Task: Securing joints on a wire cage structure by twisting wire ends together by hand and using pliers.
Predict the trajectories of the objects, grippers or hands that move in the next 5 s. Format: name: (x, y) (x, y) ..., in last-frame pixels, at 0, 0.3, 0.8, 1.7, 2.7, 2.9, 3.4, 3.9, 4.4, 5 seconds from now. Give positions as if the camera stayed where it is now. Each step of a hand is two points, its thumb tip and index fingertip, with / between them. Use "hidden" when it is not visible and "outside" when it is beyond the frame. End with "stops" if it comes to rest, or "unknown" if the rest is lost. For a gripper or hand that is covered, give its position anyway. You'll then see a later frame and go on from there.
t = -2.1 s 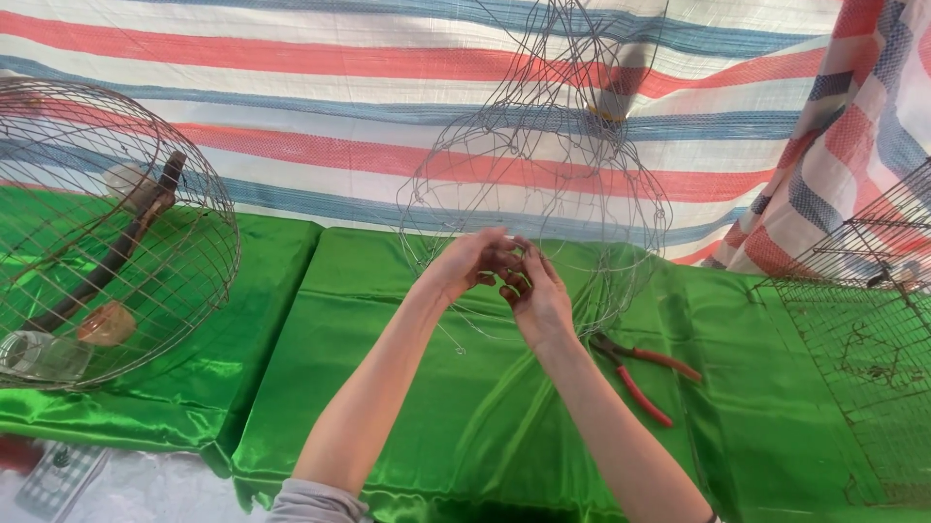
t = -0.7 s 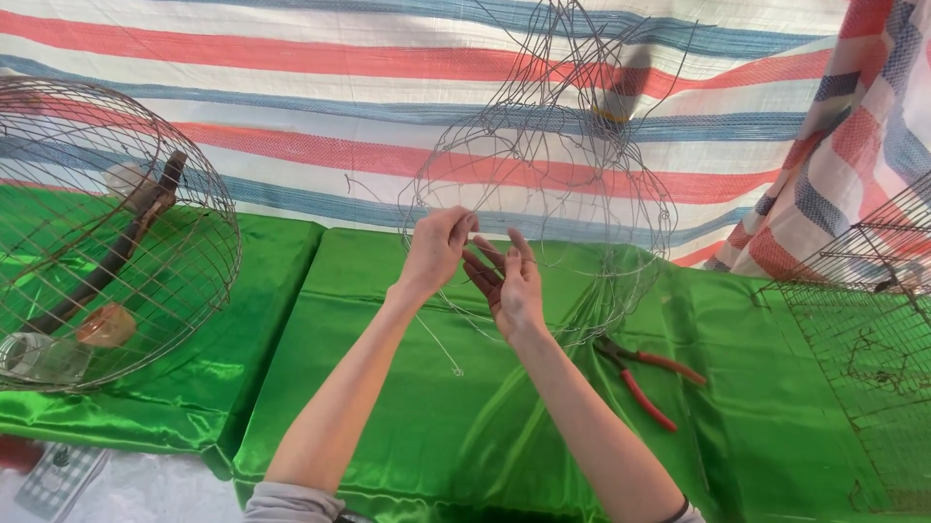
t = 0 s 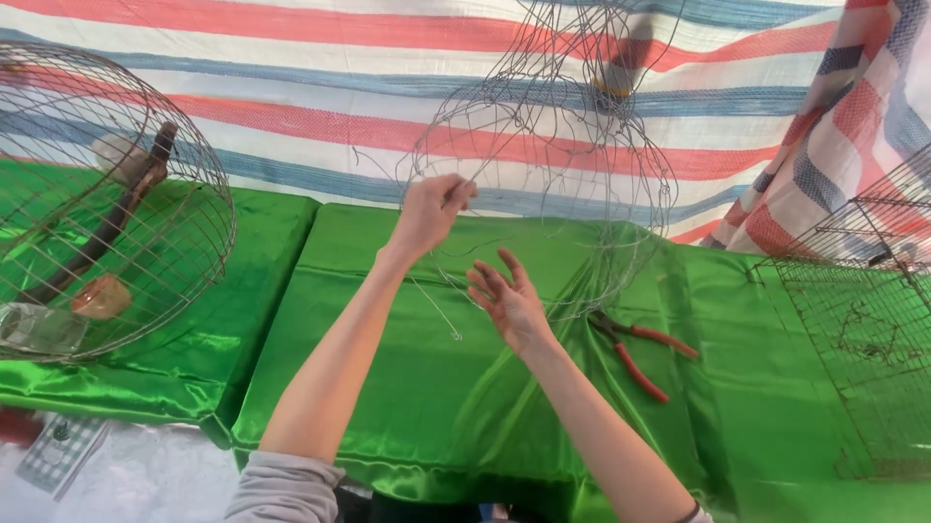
left hand: (473, 188)/(474, 200) (473, 185)/(479, 197) (488, 214)/(486, 214) (521, 223)/(534, 243) (514, 219)/(525, 235) (515, 215)/(530, 232) (510, 215)/(531, 229) (513, 220)/(534, 233) (508, 224)/(533, 224) (509, 226)/(515, 242)
right hand: (490, 272)/(500, 250) (479, 250)/(481, 230) (485, 254)/(483, 235) (561, 276)/(556, 258) (543, 232)/(553, 221) (535, 226)/(549, 224) (542, 228)/(554, 216) (565, 234)/(559, 205) (568, 280)/(563, 253) (565, 251)/(563, 232)

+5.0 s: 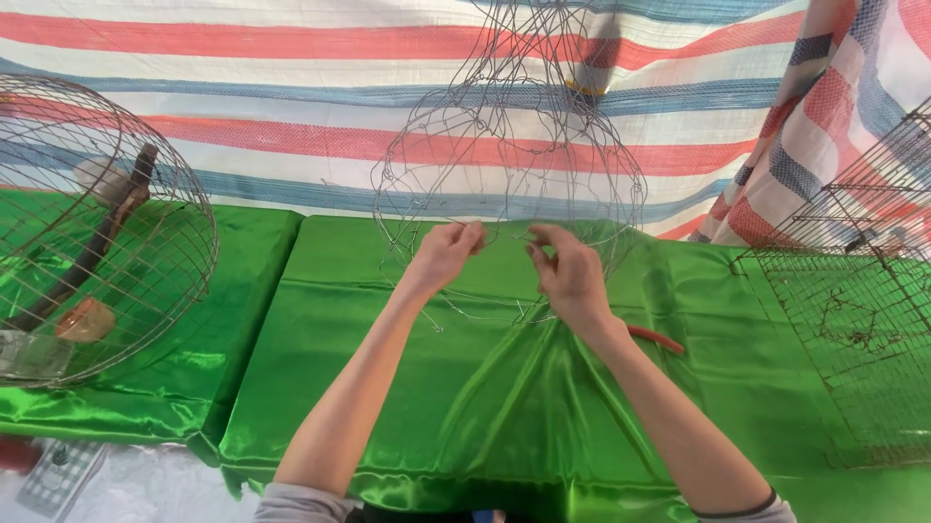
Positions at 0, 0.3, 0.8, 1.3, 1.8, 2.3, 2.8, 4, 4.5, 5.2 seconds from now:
left hand: (478, 228)/(486, 243) (501, 198)/(487, 184) (507, 188)/(516, 188) (503, 181)/(505, 188) (514, 193)/(519, 197) (520, 206)/(532, 207) (508, 238)/(519, 235) (509, 268)/(494, 250) (494, 243)/(505, 230) (510, 242)/(524, 238)
right hand: (532, 249)/(530, 231) (529, 236)/(522, 236) (524, 249)/(519, 242) (523, 242)/(517, 237) (530, 233)/(519, 232) (533, 231)/(518, 234) (531, 226)/(513, 237) (528, 221)/(516, 239) stops

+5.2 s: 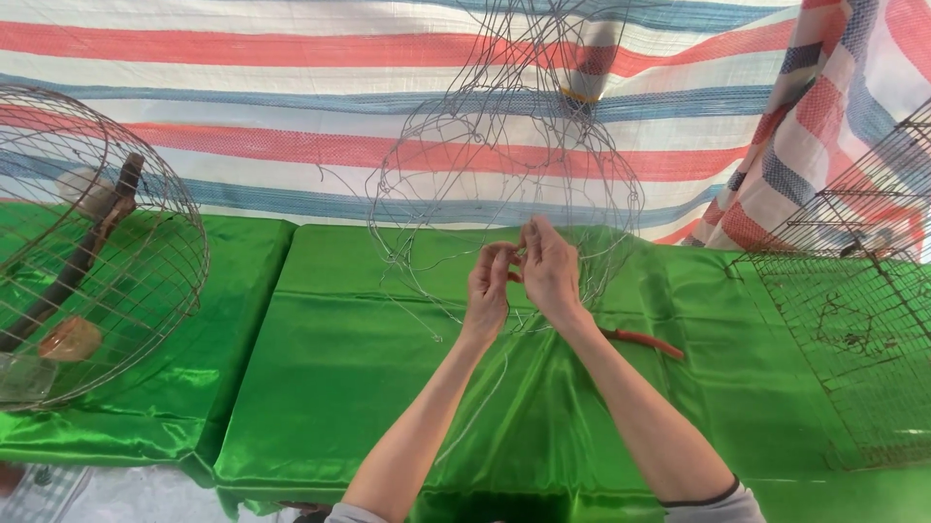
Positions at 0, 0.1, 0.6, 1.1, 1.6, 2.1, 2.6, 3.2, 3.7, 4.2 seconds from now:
right hand: (530, 224)/(517, 247) (526, 226)/(516, 248) (530, 258)/(521, 246) (612, 251)/(597, 234) (593, 277)/(576, 262) (530, 247)/(525, 247) (541, 248)/(537, 246) (544, 251)/(535, 230) (552, 238)/(532, 236) (527, 263)/(531, 244)

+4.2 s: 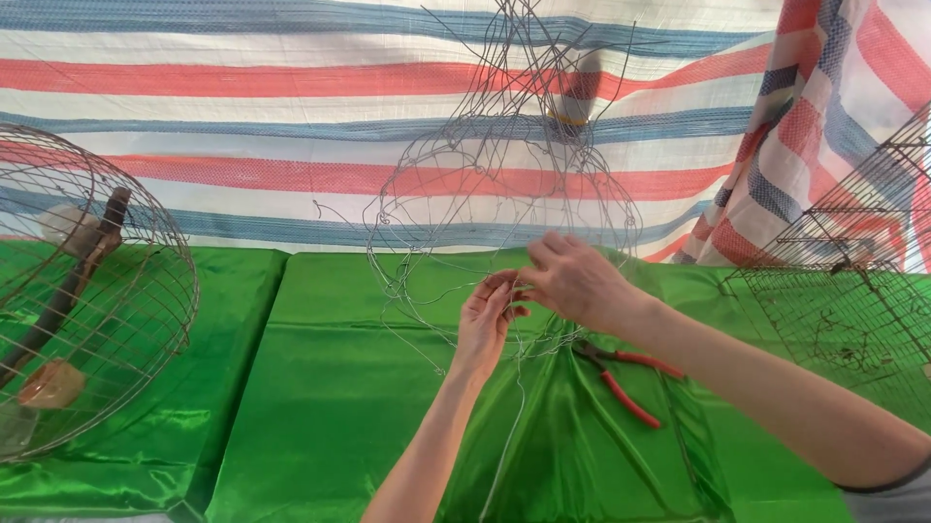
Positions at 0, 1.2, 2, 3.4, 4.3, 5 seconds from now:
left hand: (507, 290)/(514, 274) (508, 277)/(507, 279) (508, 277)/(501, 282) (500, 287)/(504, 296) (506, 294)/(507, 274) (499, 292)/(501, 288)
right hand: (526, 292)/(529, 273) (518, 290)/(534, 280) (527, 295)/(532, 284) (538, 272)/(530, 272) (523, 279)/(517, 282) (514, 267)/(514, 273)

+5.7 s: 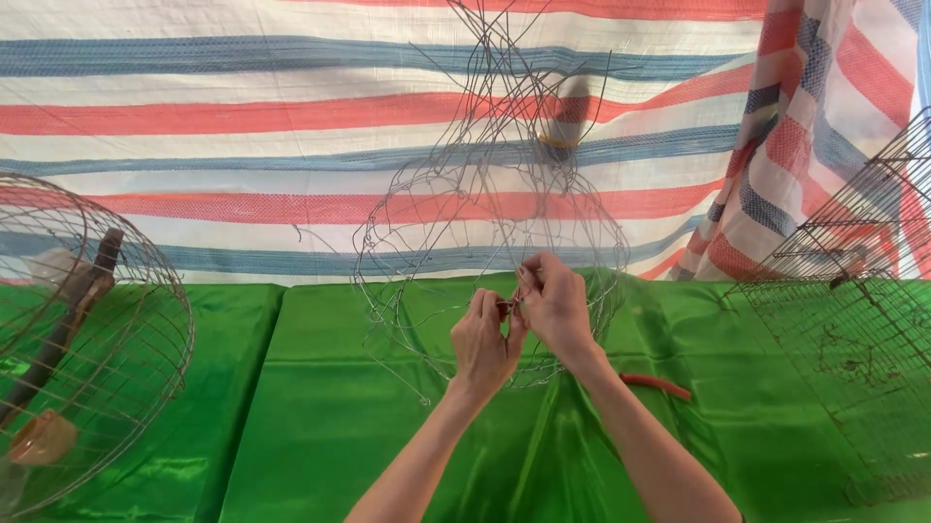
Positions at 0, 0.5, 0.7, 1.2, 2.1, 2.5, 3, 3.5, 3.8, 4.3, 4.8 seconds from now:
left hand: (517, 307)/(509, 317) (523, 316)/(512, 329) (522, 318)/(515, 324) (500, 316)/(514, 300) (516, 347)/(522, 324) (532, 333)/(517, 324) (512, 311)/(504, 298) (485, 292)/(482, 290) (483, 292)/(479, 289) (601, 351)/(580, 245) (562, 384)/(587, 368)
right hand: (521, 272)/(519, 278) (518, 263)/(515, 269) (517, 261)/(515, 268) (535, 320)/(525, 294) (510, 323)/(494, 304) (509, 316)/(501, 292) (505, 305)/(506, 294) (539, 308)/(528, 283) (544, 307)/(533, 273) (530, 320)/(523, 299) (540, 276)/(532, 278)

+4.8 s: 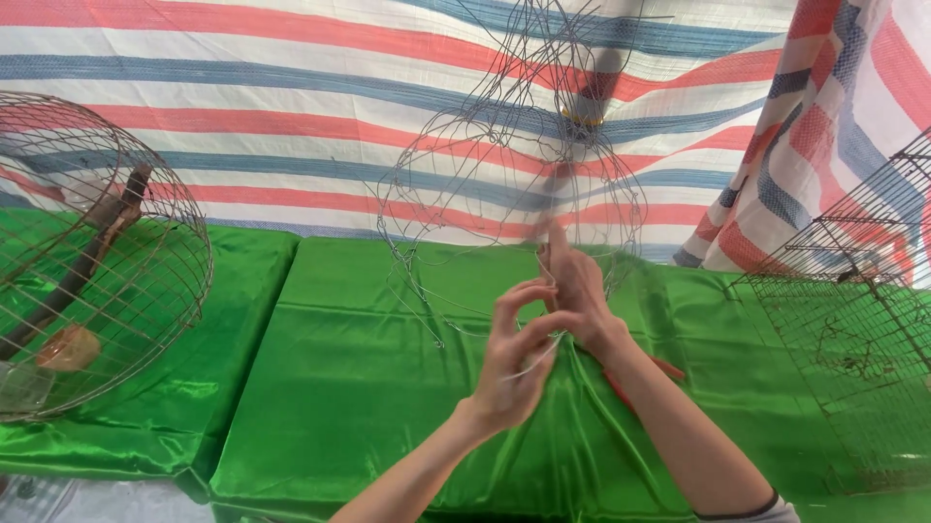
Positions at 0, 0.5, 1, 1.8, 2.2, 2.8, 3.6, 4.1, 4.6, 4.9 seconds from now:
left hand: (558, 333)/(584, 318) (525, 362)/(513, 321) (510, 334)/(517, 318) (510, 326)/(513, 318) (509, 326)/(511, 319) (504, 319)/(508, 312) (507, 329)/(508, 316) (508, 334)/(509, 318) (504, 329)/(509, 320) (505, 325)/(510, 317)
right hand: (548, 235)/(540, 239) (544, 241)/(547, 217) (546, 243)/(549, 219) (540, 245)/(546, 218) (579, 280)/(574, 232) (562, 352)/(553, 334) (557, 358)/(545, 349) stops

